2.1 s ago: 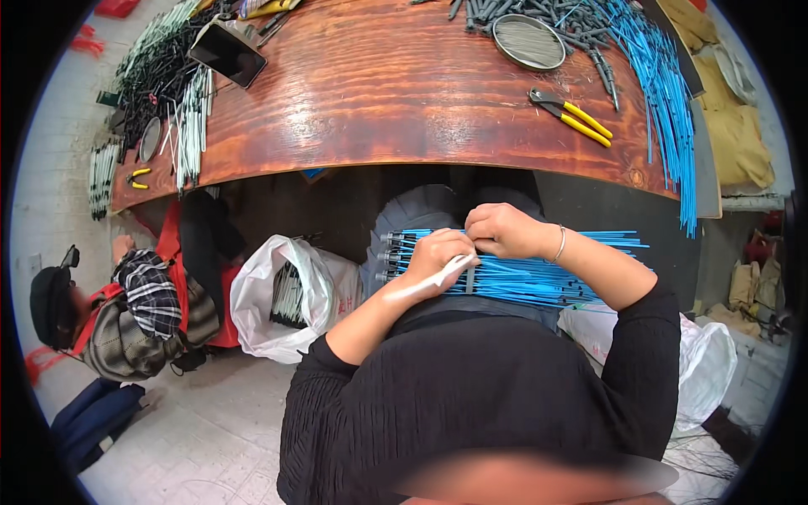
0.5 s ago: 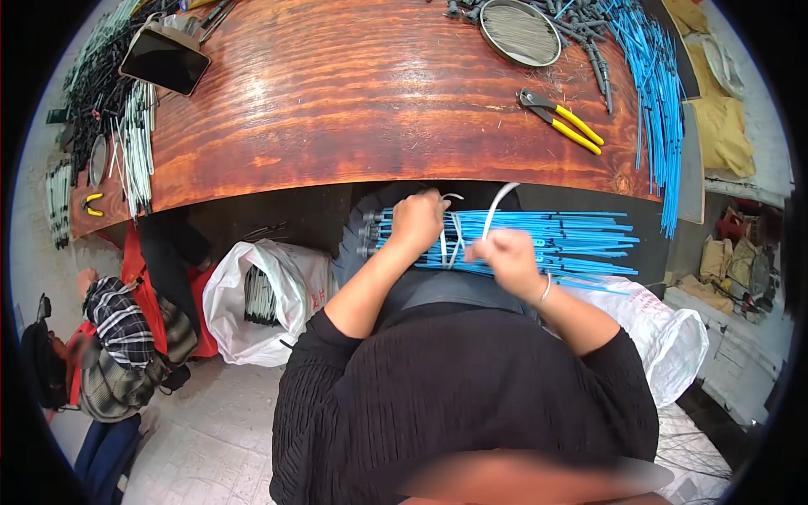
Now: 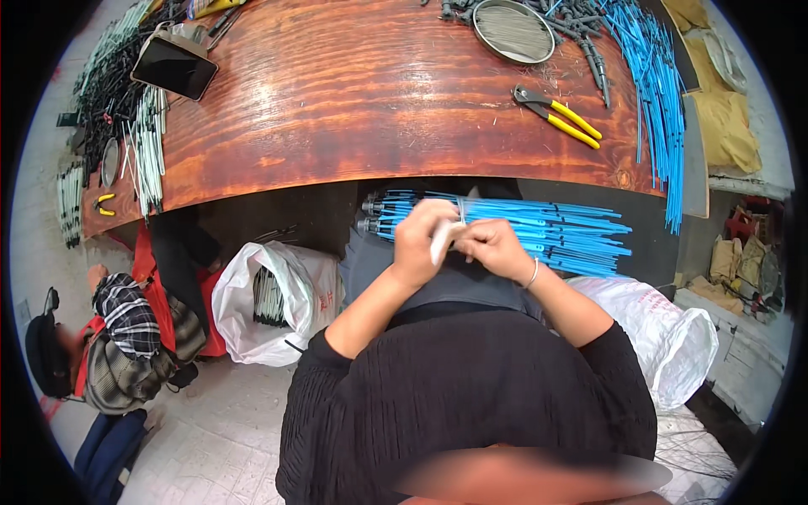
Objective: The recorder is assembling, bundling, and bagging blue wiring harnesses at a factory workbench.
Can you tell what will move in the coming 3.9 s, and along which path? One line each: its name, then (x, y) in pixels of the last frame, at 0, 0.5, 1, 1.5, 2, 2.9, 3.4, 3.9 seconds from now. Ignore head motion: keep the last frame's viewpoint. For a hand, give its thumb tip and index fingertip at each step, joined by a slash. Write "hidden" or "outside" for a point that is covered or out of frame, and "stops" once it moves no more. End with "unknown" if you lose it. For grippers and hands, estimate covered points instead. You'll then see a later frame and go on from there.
large bundle of blue rods: (499, 217) (466, 243) (514, 234) (473, 256) (487, 218) (486, 208) (478, 212) (486, 217)
white plastic tying strap: (452, 227) (478, 228) (444, 245) (430, 236) (440, 220) (425, 242) (425, 216) (444, 235)
left hand: (458, 229)/(453, 222) (467, 279)/(467, 277) (430, 241)/(430, 239) (420, 235)/(420, 233) (430, 213)/(434, 213) (430, 230)/(432, 230) (421, 209)/(423, 213) (437, 234)/(432, 237)
right hand: (457, 243)/(461, 249) (478, 195)/(477, 211) (444, 206)/(447, 226) (434, 190)/(437, 205) (437, 231)/(439, 247) (435, 238)/(428, 244) (432, 253)/(435, 254) (461, 256)/(461, 261)

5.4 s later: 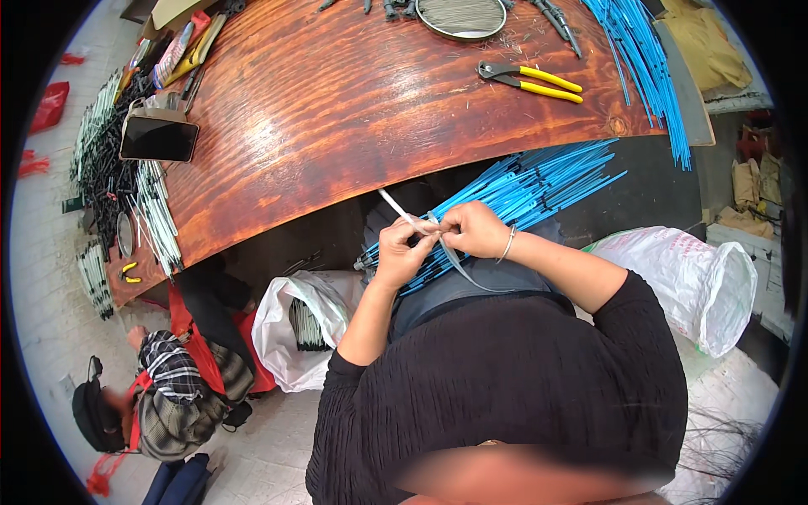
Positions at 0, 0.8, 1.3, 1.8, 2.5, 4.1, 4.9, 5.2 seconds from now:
large bundle of blue rods: (495, 196) (501, 191) (459, 230) (482, 220) (466, 30) (644, 185) hidden hidden
white plastic tying strap: (433, 227) (442, 236) (444, 235) (442, 239) (436, 251) (602, 177) hidden hidden
left hand: (435, 235)/(434, 231) (439, 237)/(436, 237) (436, 272)/(436, 273) (465, 246)/(465, 198) (463, 249)/(386, 141) (452, 156)/(453, 94) (446, 145)/(453, 97) (444, 146)/(452, 99)
right hand: (447, 241)/(447, 237) (453, 235)/(449, 231) (469, 213)/(469, 208) (526, 229)/(485, 189) (542, 207)/(582, 80) (616, 189)/(609, 183) (545, 184)/(543, 185) (547, 173)/(545, 173)

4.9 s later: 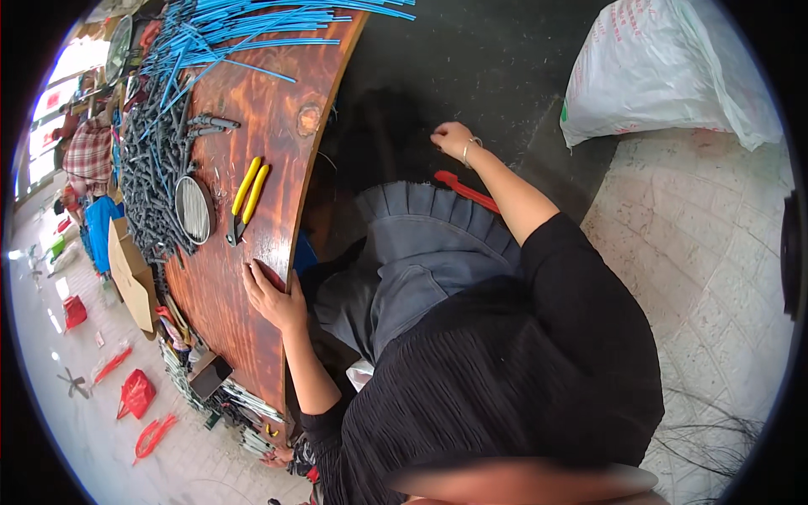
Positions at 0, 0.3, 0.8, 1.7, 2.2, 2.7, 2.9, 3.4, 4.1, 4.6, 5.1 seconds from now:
small bunch of black-tipped blue rods: hidden hidden hidden hidden (207, 376) (209, 325) (210, 329) (219, 331) (209, 332) (211, 337) (219, 336)
left hand: (291, 271)/(251, 261) (291, 274)/(252, 264) (292, 273)/(250, 265) (223, 342)/(220, 333) (187, 376)/(189, 367) (190, 339)/(188, 332) (194, 346)/(189, 342) (200, 342)/(195, 335) (179, 321)/(181, 312) (185, 327)/(183, 323) (188, 327)/(188, 322)
right hand: (431, 139)/(435, 137) (418, 133)/(421, 130) (435, 122)/(437, 120) (204, 86)/(208, 83) (249, 230)/(248, 223) outside outside outside (247, 254)/(240, 240) (255, 281)/(247, 271) (245, 294)/(258, 303)

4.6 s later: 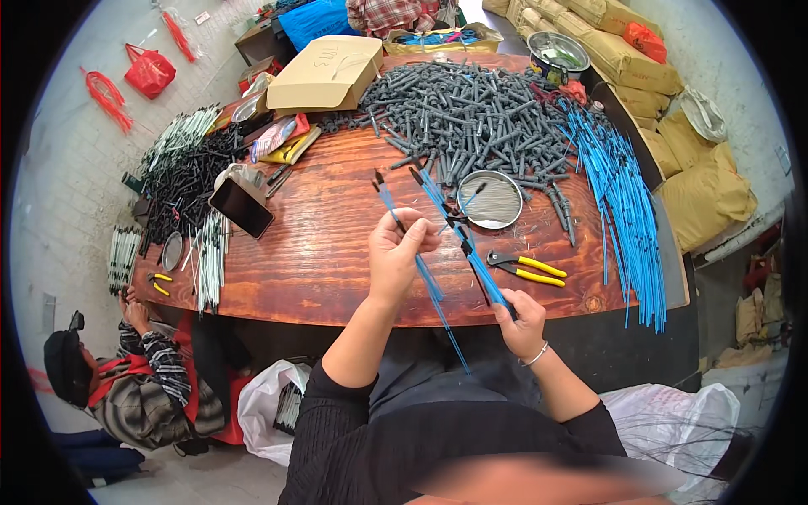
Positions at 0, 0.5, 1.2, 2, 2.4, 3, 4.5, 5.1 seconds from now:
small bunch of black-tipped blue rods: (420, 263) (406, 264) (386, 259) (392, 267) (361, 265) (360, 264) (379, 271) (391, 266)
left hand: (422, 222)/(421, 217) (403, 217)/(403, 213) (420, 229)/(403, 224) (401, 243)/(393, 253) (376, 237)/(362, 252) (350, 220)/(351, 211) (351, 231)/(363, 222) (377, 228)/(381, 223)
right hand: (497, 304)/(501, 293) (498, 304)/(487, 315) (471, 308)/(474, 301) (484, 279)/(488, 274) (498, 275)/(494, 278) (510, 267)/(500, 277) (609, 206)/(608, 213) (516, 319)/(516, 312)

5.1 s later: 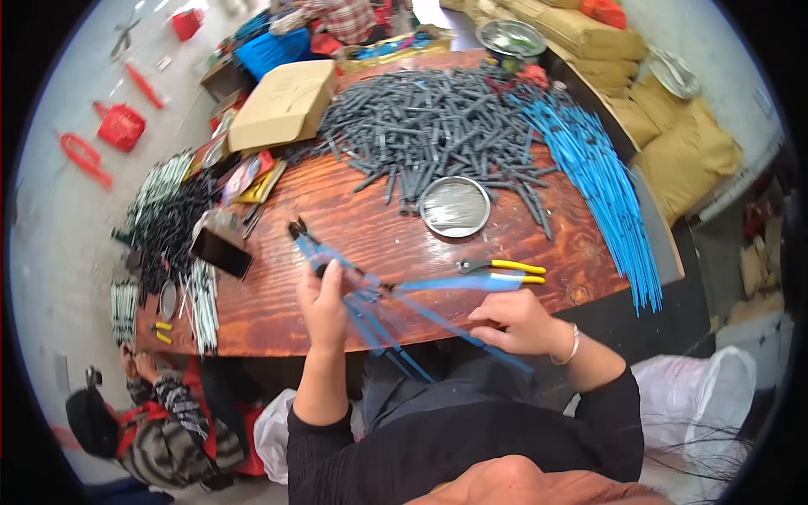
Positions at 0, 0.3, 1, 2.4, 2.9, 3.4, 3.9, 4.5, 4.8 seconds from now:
small bunch of black-tipped blue rods: (353, 297) (366, 307) (350, 300) (332, 300) (345, 307) (324, 310) (337, 309) (355, 311) (356, 306)
left hand: (333, 262)/(337, 256) (327, 279)/(325, 266) (322, 285)/(321, 270) (314, 255)/(316, 252) (326, 261)/(329, 256) (293, 259)/(302, 259) (288, 266)/(296, 261) (300, 272)/(299, 265) (300, 292)/(303, 284)
right hand: (486, 331)/(484, 324) (606, 445)/(582, 450) (591, 196)/(592, 198) (514, 284)/(519, 287) (471, 324)/(470, 329) (510, 317)/(511, 328) (489, 340)/(489, 341) (493, 336)/(494, 335) (552, 170)/(552, 174)

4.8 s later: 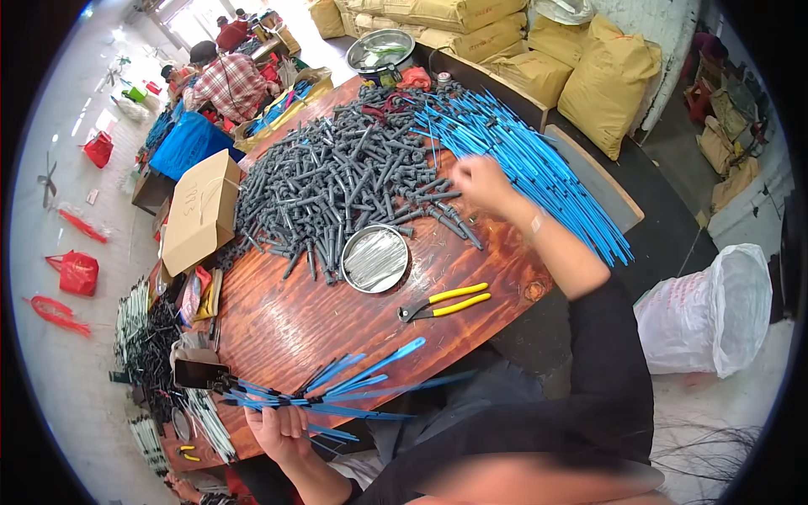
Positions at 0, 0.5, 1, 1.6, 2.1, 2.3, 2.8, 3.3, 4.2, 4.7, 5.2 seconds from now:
small bunch of black-tipped blue rods: (309, 401) (309, 394) (290, 383) (300, 380) (301, 412) (315, 428) (454, 473) (408, 414) (394, 403) (383, 395) (382, 395)
yellow-handled cutting pliers: (447, 302) (447, 302) (447, 302) (447, 302) (447, 302) (447, 302) (447, 302) (411, 326) (385, 358) stops
left hand: (258, 407)/(258, 399) (291, 402)/(290, 392) (230, 366)/(279, 334) (239, 356)/(284, 332) (277, 410)/(277, 387) (317, 440)/(307, 420) (483, 497)/(495, 503) (429, 417)/(433, 409) (408, 408)/(410, 398) (401, 406)/(401, 391) (400, 405)/(400, 394)
right hand: (457, 180)/(460, 183) (462, 130)/(462, 130) (460, 124)/(461, 118) (404, 67)/(415, 79) (324, 387)/(325, 385) (345, 409)/(328, 390) (429, 452)/(401, 448) (419, 315)/(417, 311) (383, 259)/(387, 253) (403, 388)/(382, 391) (406, 392)/(383, 394)

